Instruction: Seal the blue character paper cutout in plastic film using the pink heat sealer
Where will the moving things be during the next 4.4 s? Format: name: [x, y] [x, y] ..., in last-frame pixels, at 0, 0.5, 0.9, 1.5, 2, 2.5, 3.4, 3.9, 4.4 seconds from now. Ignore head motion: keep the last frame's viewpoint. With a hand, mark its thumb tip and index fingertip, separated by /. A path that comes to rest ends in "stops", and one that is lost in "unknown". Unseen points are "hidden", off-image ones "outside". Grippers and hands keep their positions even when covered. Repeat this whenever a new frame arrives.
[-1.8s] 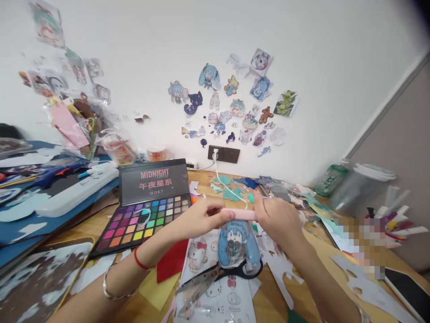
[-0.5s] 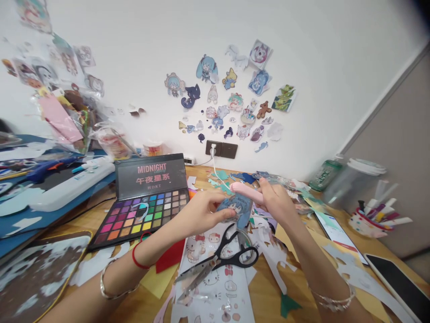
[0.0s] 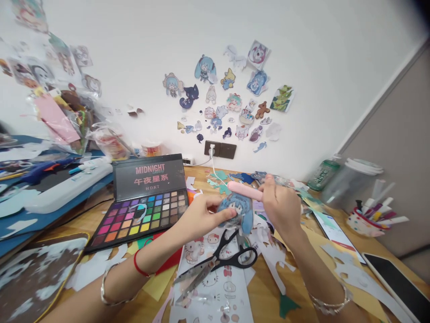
pink heat sealer: [250, 192] [250, 192] [247, 194] [253, 190] [252, 191] [271, 188] [293, 175] [292, 177] [282, 179]
left hand: [238, 211]/[224, 222] [232, 209]/[216, 218] [229, 209]/[216, 219] [237, 210]/[220, 222] [237, 211]/[221, 222] [234, 214]/[218, 224] [238, 219]/[231, 227] [237, 214]/[234, 223] [238, 213]/[237, 218]
right hand: [267, 177]/[256, 194] [263, 175]/[253, 205] [260, 177]/[254, 203] [267, 173]/[255, 201] [268, 173]/[253, 197] [288, 165]/[263, 201] [264, 191]/[260, 187] [258, 194]/[258, 188] [263, 183]/[261, 185]

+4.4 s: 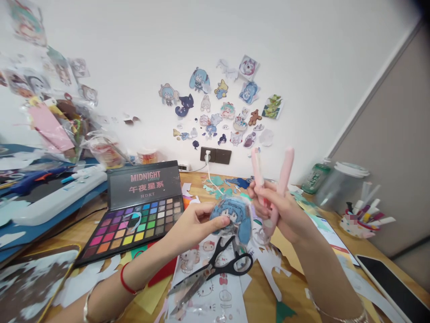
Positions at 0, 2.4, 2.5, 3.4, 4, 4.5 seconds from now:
pink heat sealer: [271, 184] [225, 172] [222, 167] [247, 160] [229, 177] [227, 181]
blue character cutout in plastic film: [232, 218] [228, 215] [227, 209] [208, 188] [204, 191] [203, 193]
left hand: [230, 219]/[230, 223] [227, 205]/[231, 211] [224, 202]/[228, 211] [206, 187]/[210, 191] [204, 186]/[208, 191] [202, 190]/[204, 194]
right hand: [254, 188]/[252, 190] [224, 178]/[203, 187] [221, 172]/[202, 180] [253, 164]/[247, 178] [233, 182]/[237, 196] [231, 186]/[235, 198]

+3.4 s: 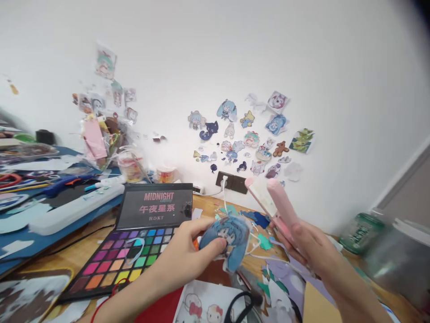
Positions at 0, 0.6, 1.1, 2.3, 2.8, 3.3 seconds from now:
pink heat sealer: [279, 208] [255, 229] [253, 234] [244, 241] [238, 250] [250, 255]
blue character cutout in plastic film: [227, 239] [222, 246] [220, 249] [222, 248] [229, 270] [241, 288]
left hand: [225, 237]/[228, 243] [224, 240]/[227, 246] [220, 244]/[223, 252] [215, 233]/[215, 222] [215, 256]/[206, 251] [236, 261]/[221, 271]
right hand: [290, 219]/[276, 231] [263, 241]/[264, 259] [259, 246]/[262, 261] [254, 250]/[254, 235] [253, 265]/[254, 249] [272, 226]/[268, 249]

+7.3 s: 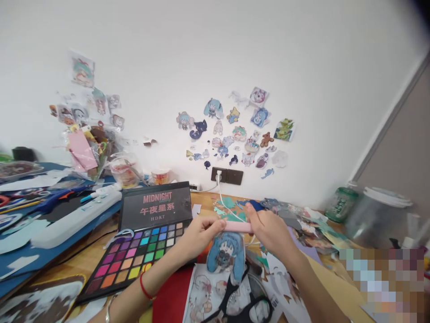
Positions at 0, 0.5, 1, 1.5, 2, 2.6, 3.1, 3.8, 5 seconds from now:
pink heat sealer: [239, 227] [239, 226] [249, 217] [259, 212] [276, 202] [256, 218] [252, 220] [253, 238] [247, 234]
blue character cutout in plastic film: [227, 253] [227, 255] [234, 244] [238, 229] [233, 226] [233, 240] [233, 243] [217, 249] [237, 273]
left hand: [225, 220]/[212, 234] [223, 220]/[208, 235] [234, 230]/[223, 236] [231, 225]/[231, 231] [226, 218]/[225, 226] [231, 230]/[227, 233] [232, 231]/[228, 234] [233, 255]/[231, 239] [233, 229]/[219, 248]
right hand: [248, 204]/[250, 229] [256, 208]/[256, 230] [267, 200]/[262, 225] [267, 196]/[267, 227] [291, 188]/[285, 218] [274, 195]/[265, 226] [271, 197]/[262, 226] [292, 222]/[273, 227] [264, 215]/[263, 226]

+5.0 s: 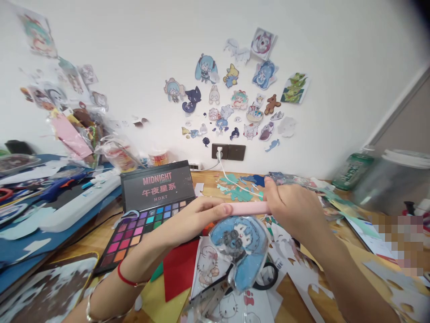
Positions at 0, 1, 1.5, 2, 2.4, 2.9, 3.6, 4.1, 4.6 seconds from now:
pink heat sealer: [251, 208] [240, 155] [237, 158] [231, 156] [231, 155] [230, 148] [248, 154] [252, 153] [254, 156]
blue character cutout in plastic film: [241, 247] [227, 202] [231, 202] [227, 196] [229, 197] [230, 196] [237, 209] [239, 213] [240, 216]
left hand: [235, 204]/[220, 225] [204, 174]/[221, 188] [207, 176]/[220, 193] [204, 174]/[220, 180] [202, 173]/[220, 179] [199, 171]/[218, 180] [205, 179]/[223, 187] [205, 180]/[222, 192] [209, 182]/[225, 195]
right hand: [270, 188]/[269, 199] [241, 242]/[228, 233] [238, 231]/[230, 233] [256, 224]/[243, 242] [265, 215]/[279, 252] [298, 181]/[275, 200] [275, 187]/[269, 184] [287, 187]/[281, 187] [282, 191]/[273, 193]

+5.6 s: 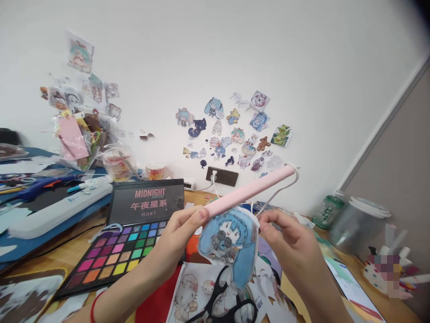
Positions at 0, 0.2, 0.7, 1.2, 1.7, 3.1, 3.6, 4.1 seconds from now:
pink heat sealer: [247, 191] [256, 204] [243, 245] [243, 230] [252, 216] [255, 226] [266, 262] [268, 285]
blue character cutout in plastic film: [230, 242] [231, 250] [228, 275] [228, 253] [223, 225] [228, 234] [246, 257] [253, 252]
left hand: [206, 210]/[213, 226] [216, 217]/[213, 238] [229, 242]/[212, 259] [226, 233]/[224, 223] [216, 219]/[216, 225] [221, 238]/[225, 238] [214, 260]/[235, 251] [221, 268]/[244, 257]
right hand: [264, 223]/[262, 233] [282, 237]/[277, 229] [256, 218]/[261, 247] [257, 209]/[253, 238] [261, 203]/[251, 232] [283, 208]/[258, 228] [299, 234]/[271, 237] [353, 281]/[286, 252]

